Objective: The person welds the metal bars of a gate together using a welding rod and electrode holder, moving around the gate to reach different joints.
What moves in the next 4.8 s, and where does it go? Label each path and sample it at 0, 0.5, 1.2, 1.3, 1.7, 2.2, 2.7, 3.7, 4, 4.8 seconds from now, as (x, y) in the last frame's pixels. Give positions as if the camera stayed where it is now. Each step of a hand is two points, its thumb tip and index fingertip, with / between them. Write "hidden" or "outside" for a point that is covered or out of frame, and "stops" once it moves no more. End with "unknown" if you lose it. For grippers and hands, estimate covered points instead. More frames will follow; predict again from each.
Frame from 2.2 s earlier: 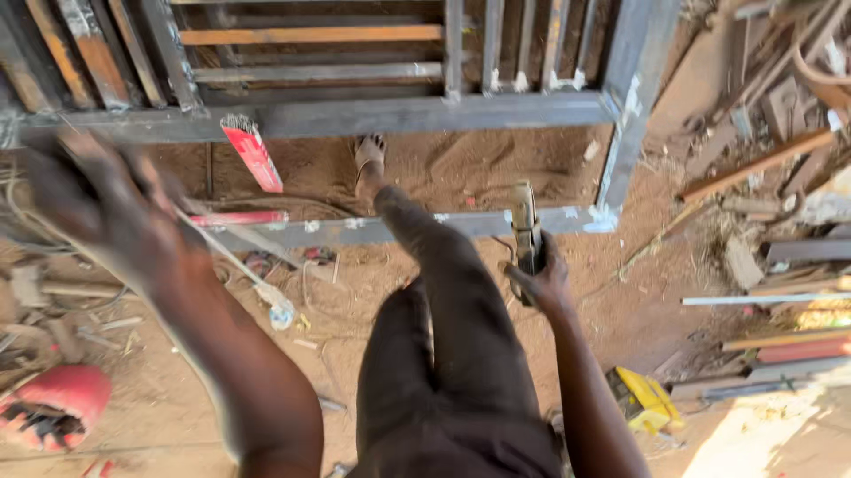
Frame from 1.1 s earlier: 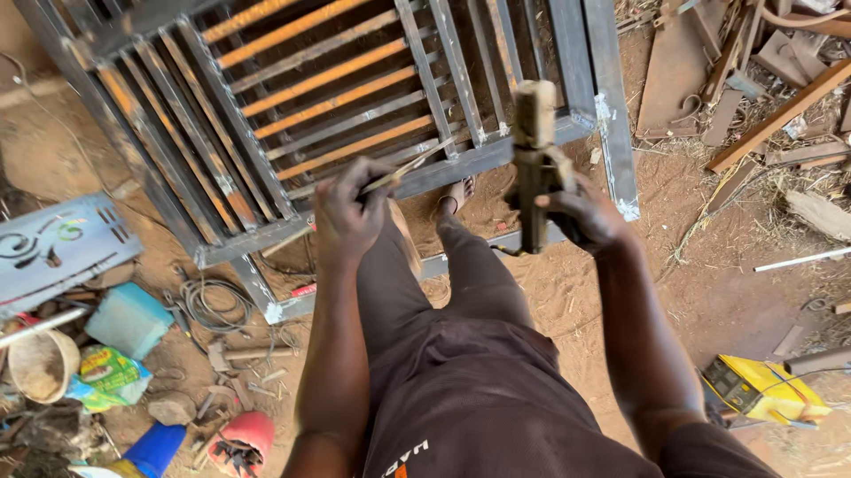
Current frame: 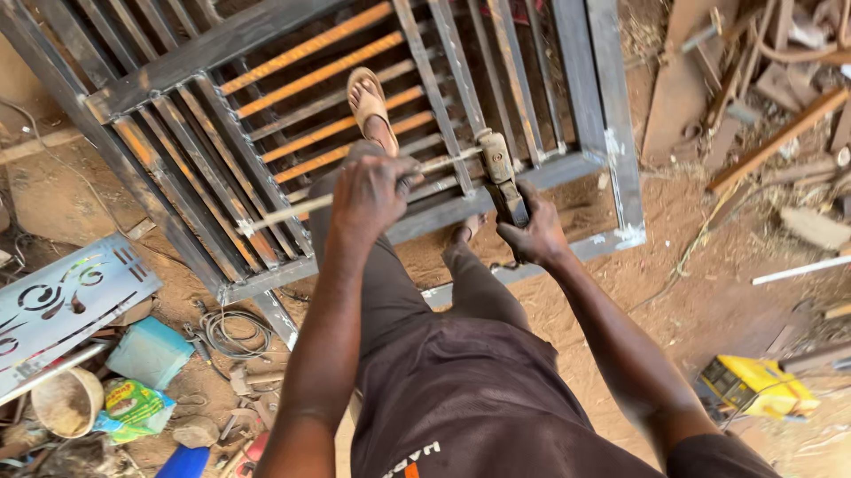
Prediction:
electrode holder: (503, 179) (427, 95) (434, 65) (439, 60) (484, 69) (516, 6) (472, 16) (460, 3) stops
welding rod: (362, 190) (276, 92) (288, 54) (302, 55) (393, 66) outside outside outside outside outside
welding rod: (356, 194) (271, 99) (286, 58) (300, 59) (358, 49) (419, 51) (459, 69) (463, 65) stops
left hand: (407, 176)/(409, 168) (323, 83)/(328, 72) (331, 39)/(335, 35) (344, 38)/(349, 35) (405, 30)/(404, 17) (438, 32)/(444, 41) (460, 66)/(470, 86) (459, 64)/(467, 74) (461, 65)/(469, 78) (472, 65)/(475, 75)
right hand: (503, 225)/(512, 181) (430, 136)/(446, 105) (432, 92)/(445, 73) (442, 86)/(453, 68) (486, 89)/(500, 77) (493, 46)/(522, 4) (462, 47)/(473, 11) (449, 39)/(460, 4) (450, 35)/(460, 0) (458, 35)/outside

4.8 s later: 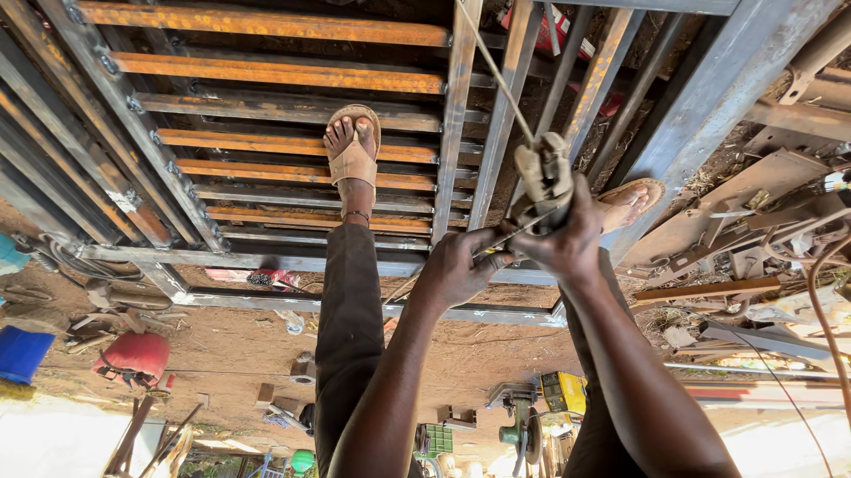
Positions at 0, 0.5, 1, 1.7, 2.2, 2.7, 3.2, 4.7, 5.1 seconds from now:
left hand: (513, 257)/(508, 243) (503, 245)/(506, 231) (505, 247)/(509, 232) (495, 252)/(499, 246) stops
right hand: (517, 214)/(550, 168) (505, 220)/(542, 176) (510, 211)/(560, 167) (492, 223)/(538, 178) (500, 216)/(539, 175) (501, 216)/(541, 175) (503, 218)/(545, 179) (507, 211)/(547, 170) (506, 210)/(551, 170)

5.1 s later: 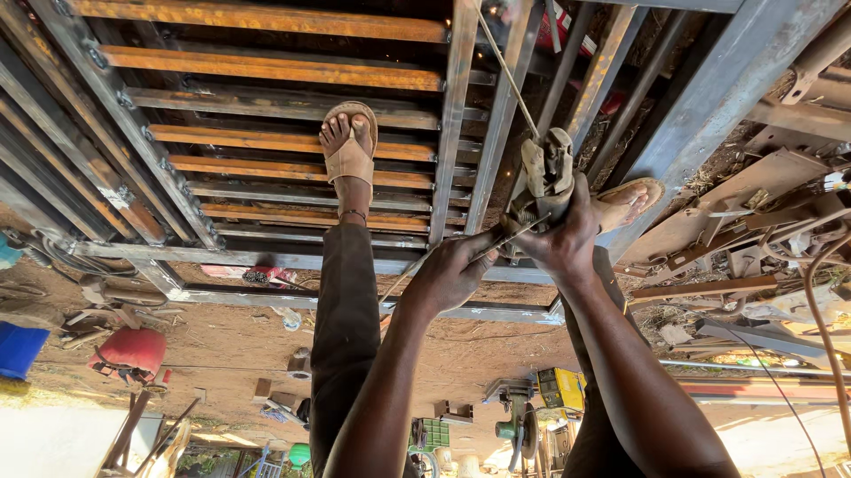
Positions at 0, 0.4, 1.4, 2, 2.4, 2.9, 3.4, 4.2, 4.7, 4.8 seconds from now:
electrode holder: (549, 177) (546, 175) (550, 172) (553, 175) (559, 163) (540, 164) (534, 158) (533, 154) (527, 148) (526, 149)
welding rod: (505, 69) (506, 78) (506, 70) (520, 83) (527, 53) (511, 71) (505, 69) (509, 70) (504, 63) (502, 65)
welding rod: (503, 243) (503, 239) (503, 243) (508, 245) (506, 228) (498, 222) (491, 221) (489, 215) stops
left hand: (498, 253)/(506, 232) (498, 250)/(503, 220) (498, 255)/(504, 228) (504, 246)/(490, 217) (498, 228)/(480, 195) (489, 226)/(471, 189) (488, 221)/(467, 184) (488, 220)/(468, 198) (485, 217)/(467, 191) (484, 217)/(466, 189)
right hand: (504, 210)/(549, 170) (501, 209)/(547, 177) (506, 212)/(548, 172) (508, 210)/(550, 177) (504, 212)/(551, 167) (497, 212)/(542, 184) (493, 207)/(534, 175) (491, 206)/(533, 175) (487, 200)/(529, 169) (487, 198)/(530, 171)

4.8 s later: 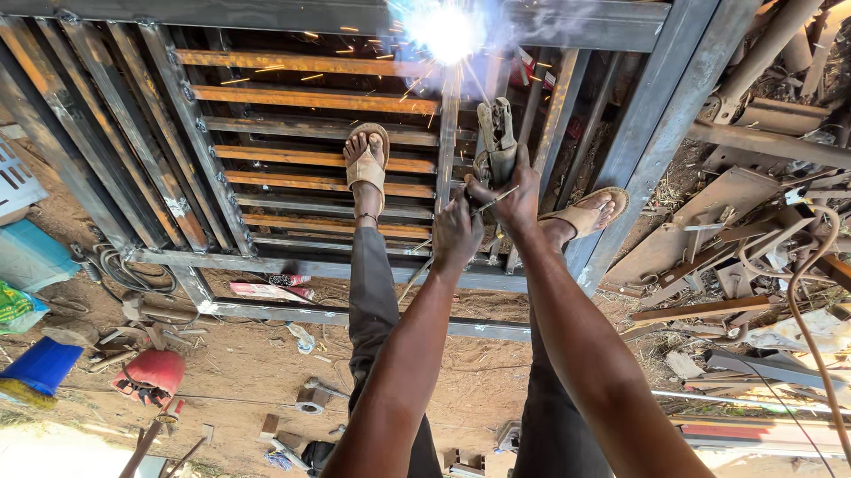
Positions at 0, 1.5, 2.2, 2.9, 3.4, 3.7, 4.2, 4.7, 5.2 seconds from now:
electrode holder: (497, 141) (498, 141) (500, 142) (500, 140) (516, 152) (514, 160) (512, 152) (501, 164) (514, 154)
welding rod: (476, 80) (479, 78) (480, 80) (481, 82) (500, 78) (501, 90) (502, 87) (482, 93) (499, 90)
welding rod: (479, 210) (480, 210) (480, 210) (480, 209) (489, 218) (493, 223) (493, 211) (491, 220) (495, 210)
left hand: (476, 213)/(460, 189) (478, 213)/(458, 183) (477, 215)/(459, 185) (478, 211)/(460, 181) (487, 220)/(470, 187) (486, 223)/(476, 197) (487, 214)/(476, 188) (487, 222)/(476, 208) (488, 212)/(478, 189)
right hand: (470, 179)/(502, 158) (474, 179)/(502, 154) (471, 179)/(502, 155) (473, 179)/(501, 153) (486, 185)/(518, 159) (489, 192)/(524, 161) (485, 185)/(521, 157) (482, 195)/(514, 167) (486, 186)/(522, 156)

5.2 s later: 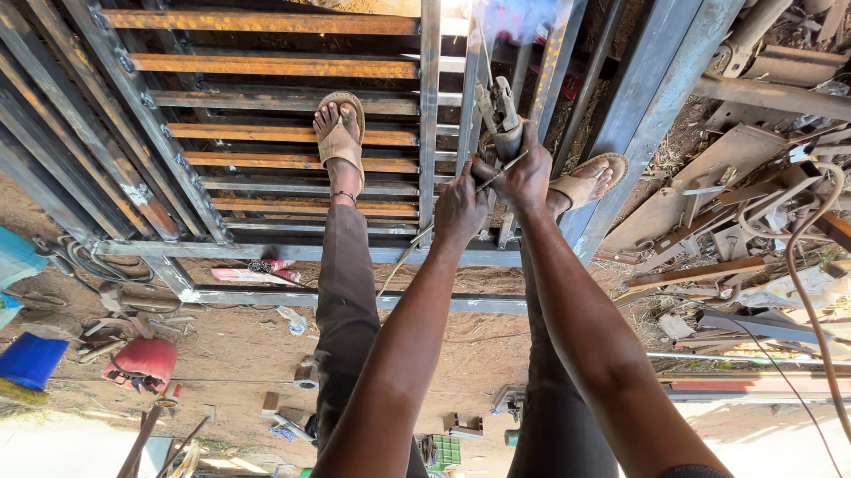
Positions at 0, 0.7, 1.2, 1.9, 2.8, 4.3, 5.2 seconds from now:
electrode holder: (503, 122) (513, 123) (513, 122) (512, 122) (494, 154) (557, 161) (541, 119)
welding rod: (484, 46) (494, 53) (497, 53) (495, 49) (458, 65) (515, 100) (501, 81)
welding rod: (484, 185) (490, 184) (491, 182) (490, 182) (481, 217) (611, 240) (622, 155)
left hand: (477, 187)/(465, 161) (486, 187)/(471, 167) (490, 186)/(471, 166) (484, 186)/(470, 164) (480, 221)/(474, 203) (561, 213)/(556, 212) (585, 140)/(599, 125)
right hand: (472, 160)/(512, 124) (482, 161)/(522, 123) (483, 158)/(521, 122) (482, 158)/(518, 127) (478, 197)/(510, 144) (587, 194)/(577, 139) (573, 136)/(555, 96)

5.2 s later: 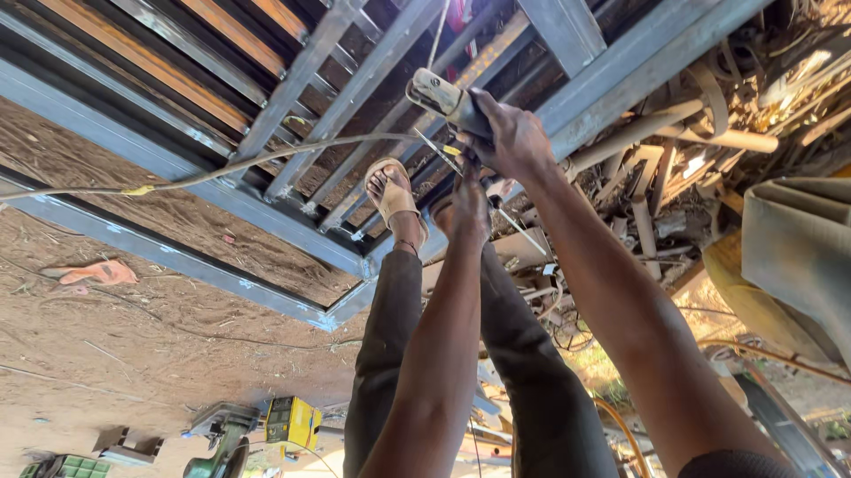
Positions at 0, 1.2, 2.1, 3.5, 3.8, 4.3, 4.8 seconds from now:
electrode holder: (449, 104) (451, 110) (459, 106) (465, 102) (461, 99) (481, 81) (446, 82)
welding rod: (439, 35) (433, 44) (446, 45) (449, 51) (447, 49) (437, 44) (427, 39)
welding rod: (481, 191) (478, 189) (479, 188) (482, 185) (480, 185) (473, 178) (468, 159)
left hand: (464, 157)/(474, 155) (471, 162)/(475, 158) (466, 156)/(479, 165) (472, 149)/(487, 151) (470, 152)/(492, 155) (474, 154)/(485, 151) (471, 165)/(466, 146)
right hand: (467, 140)/(475, 89) (472, 144)/(478, 94) (476, 143)/(486, 94) (476, 138)/(490, 92) (482, 138)/(490, 89) (488, 119)/(501, 84) (476, 111)/(487, 85)

